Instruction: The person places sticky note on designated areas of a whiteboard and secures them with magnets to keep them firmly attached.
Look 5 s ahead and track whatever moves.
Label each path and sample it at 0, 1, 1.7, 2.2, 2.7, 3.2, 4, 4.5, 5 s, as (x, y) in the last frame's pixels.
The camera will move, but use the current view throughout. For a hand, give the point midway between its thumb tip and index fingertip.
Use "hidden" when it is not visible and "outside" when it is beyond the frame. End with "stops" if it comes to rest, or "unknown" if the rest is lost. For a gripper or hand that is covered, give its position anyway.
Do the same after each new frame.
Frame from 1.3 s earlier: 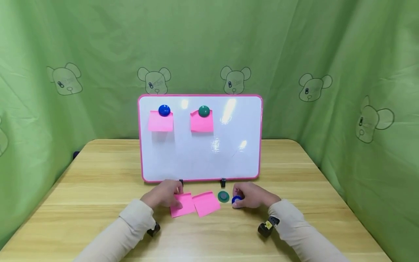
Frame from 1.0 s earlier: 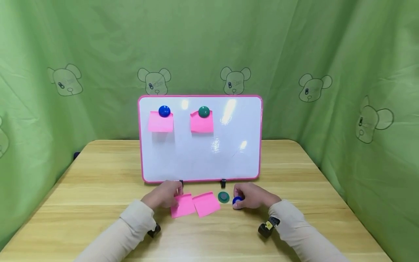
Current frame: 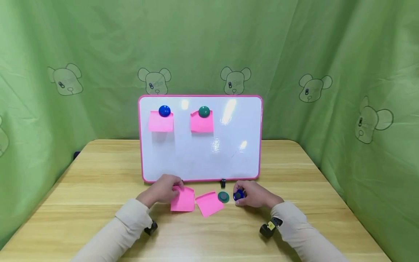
pink sticky note: (183, 199) (193, 186) (197, 174) (204, 169) (208, 165) (214, 162) (220, 157) (225, 152) (228, 148)
round blue magnet: (239, 195) (241, 189) (241, 184) (241, 178) (240, 172) (240, 166) (236, 155) (234, 145) (233, 139)
left hand: (191, 191) (199, 183) (204, 168) (209, 168) (214, 163) (220, 160) (226, 155) (231, 151) (233, 147)
right hand: (245, 196) (246, 192) (246, 183) (247, 178) (247, 171) (248, 165) (247, 154) (244, 144) (244, 137)

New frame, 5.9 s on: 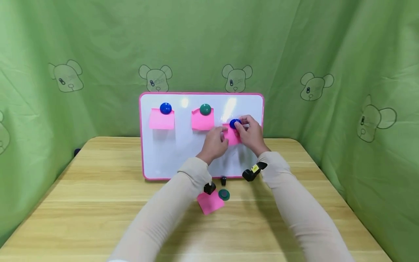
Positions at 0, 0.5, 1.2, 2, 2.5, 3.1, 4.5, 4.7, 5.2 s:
pink sticky note: (232, 135) (233, 128) (236, 122) stops
round blue magnet: (235, 124) (237, 117) (238, 112) stops
left hand: (238, 134) (240, 127) (243, 122) (241, 123) (240, 124) (239, 124) (220, 164) (216, 174) (215, 182)
right hand: (247, 122) (248, 115) (250, 110) (253, 112) (253, 113) (254, 114) (245, 155) (243, 163) (235, 182)

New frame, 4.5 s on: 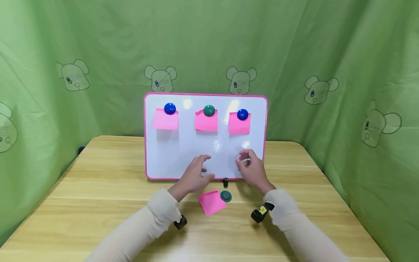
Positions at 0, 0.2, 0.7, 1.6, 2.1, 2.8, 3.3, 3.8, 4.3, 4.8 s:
pink sticky note: (212, 203) (212, 203) (212, 203) (213, 203) (213, 203) (209, 201) (204, 193) (200, 180) (182, 167) (167, 163)
left hand: (223, 165) (219, 175) (217, 183) (217, 198) (213, 196) (210, 192) (210, 187) (203, 175) (185, 162) (174, 158)
right hand: (247, 157) (245, 165) (238, 184) (239, 195) (242, 190) (239, 188) (239, 193) (238, 189) stops

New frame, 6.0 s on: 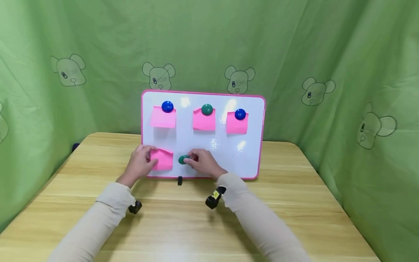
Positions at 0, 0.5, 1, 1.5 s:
round green magnet: (184, 159) (167, 150) (164, 148) (164, 147)
right hand: (196, 161) (180, 153) stops

